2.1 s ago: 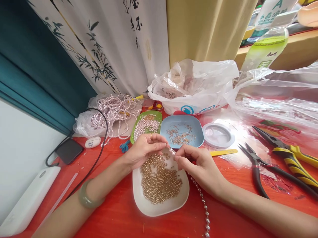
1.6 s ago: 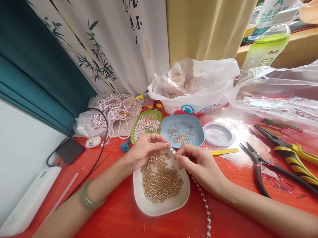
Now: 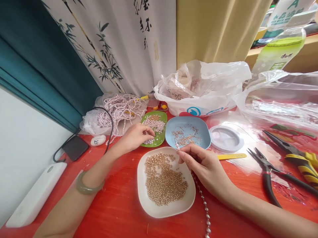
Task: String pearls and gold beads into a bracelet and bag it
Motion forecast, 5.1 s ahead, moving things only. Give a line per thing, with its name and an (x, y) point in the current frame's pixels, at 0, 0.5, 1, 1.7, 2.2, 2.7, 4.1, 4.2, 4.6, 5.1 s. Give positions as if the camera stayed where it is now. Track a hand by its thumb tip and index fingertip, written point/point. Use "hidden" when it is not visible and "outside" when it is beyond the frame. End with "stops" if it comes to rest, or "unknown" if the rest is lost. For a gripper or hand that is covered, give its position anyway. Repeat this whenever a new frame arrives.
pearl and gold bead bracelet strand: (200, 189) (203, 191) (204, 191) (204, 192) (202, 191) (203, 191) (204, 191) (204, 191) (205, 192) (206, 193)
left hand: (152, 137)/(155, 137) (166, 139)/(168, 138) (173, 145)/(171, 142) (173, 148)/(172, 144) (172, 145)/(171, 144) (173, 147)/(172, 148) (173, 160)/(175, 159) (172, 160)/(175, 158) (168, 159)/(173, 157) (164, 165)/(161, 160)
right hand: (180, 152)/(179, 160) (179, 154)/(180, 164) (180, 157)/(182, 167) (180, 157)/(182, 168) (176, 157)/(174, 160) (181, 149)/(179, 159) (181, 152)/(182, 159) (181, 153)/(182, 160) (181, 153)/(181, 162) (180, 155)/(183, 163)

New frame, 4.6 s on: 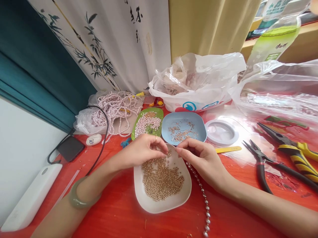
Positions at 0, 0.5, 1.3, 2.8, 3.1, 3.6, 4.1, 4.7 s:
pearl and gold bead bracelet strand: (201, 185) (201, 186) (202, 187) (202, 189) (201, 189) (203, 197) (213, 217) (214, 223)
left hand: (165, 155)/(169, 153) (160, 161)/(157, 157) (158, 159)/(160, 165) (151, 152)/(157, 158) (154, 154)/(158, 157) (159, 167)/(161, 168) (159, 166)/(160, 166) (161, 163)/(163, 165)
right hand: (177, 149)/(177, 157) (176, 150)/(179, 158) (175, 150)/(177, 159) (174, 150)/(175, 158) (175, 150)/(175, 158) (176, 152)/(177, 159) (185, 168)/(186, 174) (180, 172)/(181, 180)

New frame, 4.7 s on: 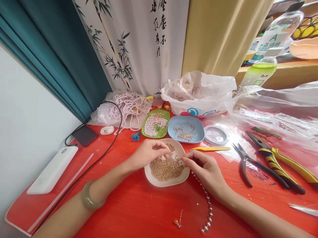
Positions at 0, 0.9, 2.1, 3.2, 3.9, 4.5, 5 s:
pearl and gold bead bracelet strand: (206, 192) (205, 192) (210, 202) (199, 186) (200, 187) (203, 192) (207, 197)
left hand: (169, 150)/(170, 154) (161, 151)/(160, 155) (174, 156)/(173, 155) (150, 134)/(154, 135) (154, 138)/(159, 139) (165, 140)/(166, 139) (174, 151)/(172, 147)
right hand: (183, 157)/(183, 165) (184, 158)/(182, 163) (181, 166)/(182, 173) (181, 154)/(179, 158) (181, 155)/(179, 159) (182, 155)/(181, 161) (180, 160)/(181, 168)

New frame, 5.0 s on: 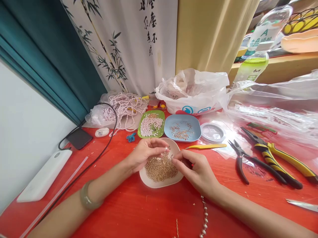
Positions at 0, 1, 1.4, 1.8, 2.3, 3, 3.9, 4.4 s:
pearl and gold bead bracelet strand: (202, 196) (201, 196) (202, 195) (202, 196) (202, 196) (197, 191) (196, 190) (199, 170)
left hand: (168, 150)/(167, 146) (167, 151)/(167, 149) (169, 152)/(169, 150) (169, 154)/(169, 151) (171, 158)/(171, 156) (171, 156)/(174, 153) (185, 158)/(188, 153) (202, 142)/(203, 143)
right hand: (174, 159)/(176, 167) (175, 158)/(178, 167) (175, 158)/(176, 166) (175, 159)/(176, 166) (174, 158)/(173, 165) (173, 156)/(170, 158) (184, 145)/(180, 149) (212, 119)/(204, 125)

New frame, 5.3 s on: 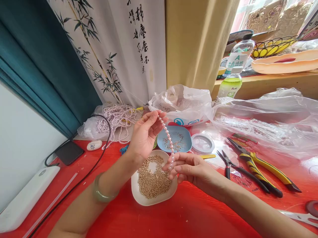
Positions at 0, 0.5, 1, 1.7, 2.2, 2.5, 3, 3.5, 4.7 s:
pearl and gold bead bracelet strand: (170, 140) (158, 140) (162, 153) (172, 151) (170, 155) (164, 164) (159, 165) (162, 165) (158, 164)
left hand: (157, 113)/(159, 112) (142, 114)/(143, 113) (160, 131)/(163, 131) (166, 149)/(178, 143) (171, 153)/(176, 153) (168, 152)/(172, 155) (171, 154)/(172, 155) (171, 151)/(174, 153) (173, 148)/(175, 148)
right hand: (173, 170)/(171, 164) (174, 160)/(173, 161) (174, 158)/(176, 166) (177, 153)/(180, 162) (178, 155)/(180, 162) (179, 155)/(177, 154) (176, 159)/(173, 161) (172, 160)/(171, 165) (179, 152)/(175, 151)

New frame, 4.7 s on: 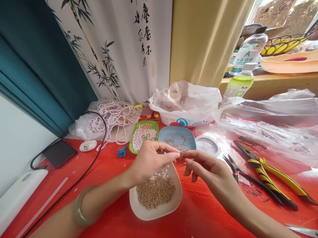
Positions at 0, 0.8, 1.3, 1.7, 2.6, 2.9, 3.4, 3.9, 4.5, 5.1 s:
pearl and gold bead bracelet strand: (161, 173) (164, 175) (164, 175) (162, 177) (163, 178) (162, 182) (163, 183) (167, 184) (163, 181) (162, 176)
left hand: (179, 154)/(180, 154) (178, 154)/(182, 154) (182, 159)/(182, 161) (182, 159)/(182, 162) (183, 159)/(184, 162) (189, 165)/(187, 167) (188, 163)/(187, 165) (190, 168)/(191, 170) (187, 164)/(187, 166) (185, 161)/(188, 162)
right hand: (186, 160)/(181, 158) (187, 164)/(178, 155) (193, 150)/(188, 149) (187, 158)/(184, 162) (190, 157)/(188, 160) (196, 157)/(192, 159) (197, 158)/(198, 160) (199, 158)/(197, 160) (196, 160)/(191, 160) (196, 158)/(192, 165)

